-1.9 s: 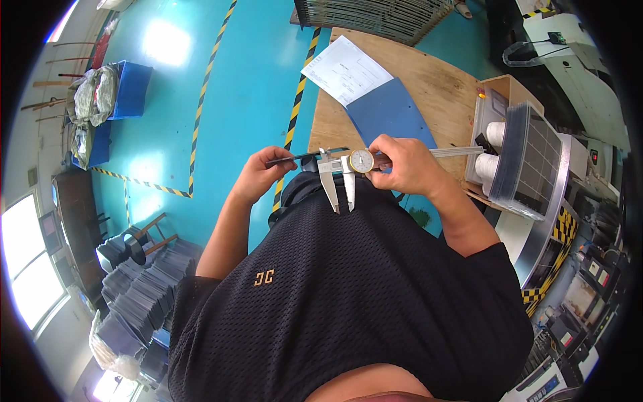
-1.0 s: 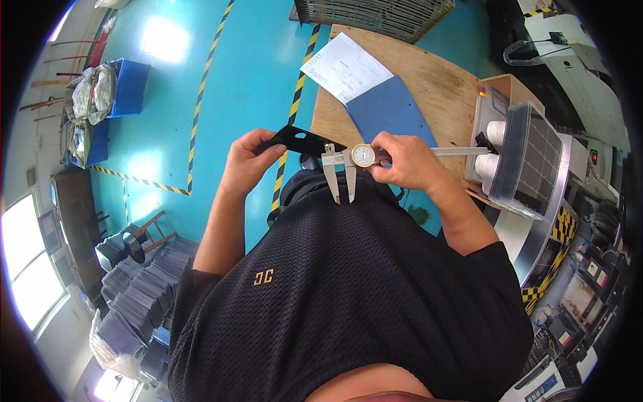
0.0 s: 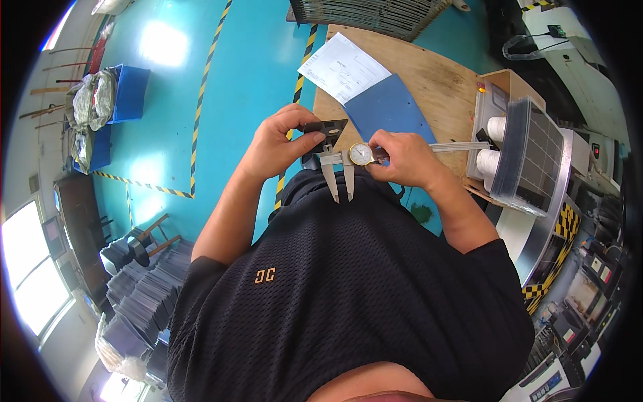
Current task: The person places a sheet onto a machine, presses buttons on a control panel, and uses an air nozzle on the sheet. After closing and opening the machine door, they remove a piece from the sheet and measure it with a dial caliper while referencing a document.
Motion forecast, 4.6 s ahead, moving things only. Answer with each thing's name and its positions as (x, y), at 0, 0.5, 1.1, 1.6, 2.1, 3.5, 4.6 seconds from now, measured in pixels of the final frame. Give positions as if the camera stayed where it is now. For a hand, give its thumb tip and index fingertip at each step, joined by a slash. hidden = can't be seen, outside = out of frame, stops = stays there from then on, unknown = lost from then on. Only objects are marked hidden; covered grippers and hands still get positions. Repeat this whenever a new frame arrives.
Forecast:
black plate with holes: (321, 135) (319, 130) (317, 130) (318, 134) (320, 135) (307, 136) (311, 140)
left hand: (319, 139)/(319, 128) (317, 140)/(323, 128) (313, 140)/(318, 128) (313, 143)/(317, 135) (315, 145)/(320, 136) (310, 145)/(311, 137) (299, 149)/(301, 141)
right hand: (371, 162)/(377, 146) (376, 160)/(380, 146) (376, 160)/(379, 146) (375, 161)/(378, 146) (376, 162)/(379, 147) (363, 164)/(364, 138) (372, 160)/(376, 134)

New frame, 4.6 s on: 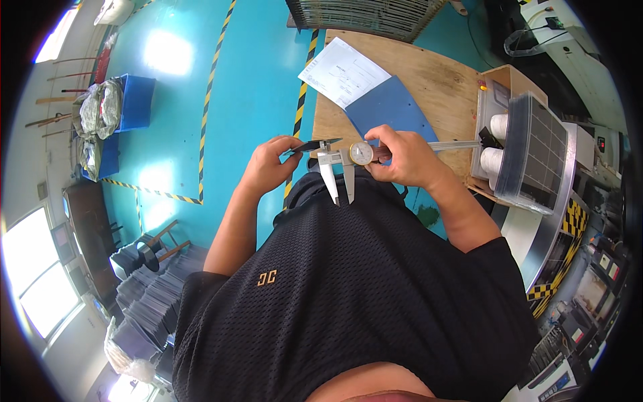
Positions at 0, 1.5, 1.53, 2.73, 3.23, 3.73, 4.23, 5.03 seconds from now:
black plate with holes: (310, 146) (313, 149) (314, 149) (345, 140) (349, 137) (349, 137) (347, 138) (354, 134)
steel dial caliper: (364, 154) (366, 156) (367, 156) (387, 152) (390, 149) stops
left hand: (299, 154)/(300, 147) (298, 160)/(297, 152) (298, 160)/(298, 152) (325, 147)/(326, 136) (327, 145)/(328, 133) (329, 145)/(329, 134) (327, 146)/(327, 136) (333, 141)/(334, 130)
right hand: (371, 163)/(372, 138) (371, 168)/(375, 151) (371, 168)/(376, 151) (393, 162)/(396, 147) (397, 156)/(400, 142) stops

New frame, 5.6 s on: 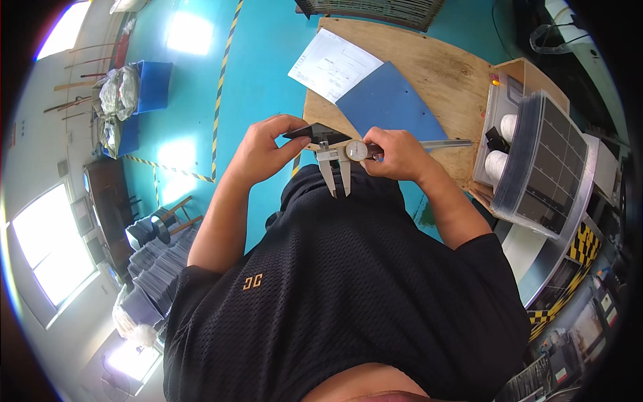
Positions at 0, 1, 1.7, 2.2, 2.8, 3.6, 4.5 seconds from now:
black plate with holes: (318, 133) (340, 126) (346, 125) (346, 128) (330, 129) (320, 139) (333, 138)
steel dial caliper: (359, 151) (358, 149) (356, 149) (357, 149) (368, 139) (372, 144) (368, 149)
left hand: (305, 140)/(305, 130) (328, 135)/(329, 123) (333, 131)/(341, 115) (325, 141)/(330, 130) (314, 138)/(315, 132) (299, 146)/(298, 140) (317, 155)/(316, 149)
right hand: (367, 159)/(370, 144) (367, 156)/(369, 141) (366, 158)/(368, 141) (365, 157)/(368, 142) (372, 154)/(375, 133) (379, 156)/(378, 130) (374, 160)/(373, 136)

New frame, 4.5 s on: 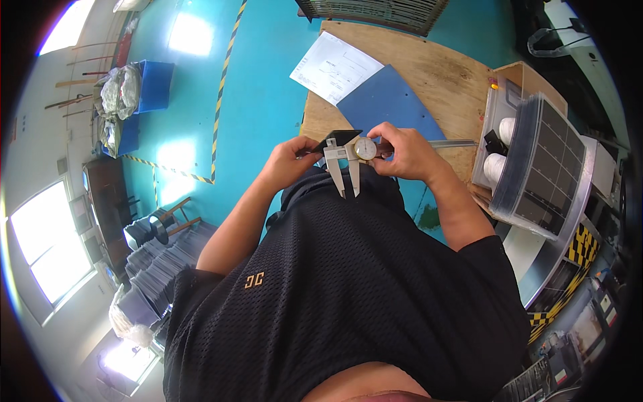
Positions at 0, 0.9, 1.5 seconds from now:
black plate with holes: (334, 139) (272, 188) (269, 210)
steel dial caliper: (368, 149) (429, 99) (457, 107)
left hand: (318, 155)/(316, 149) (267, 197)/(261, 202) (260, 222)/(259, 219)
right hand: (374, 161)/(373, 137) (418, 99)/(424, 109) (433, 129)/(440, 129)

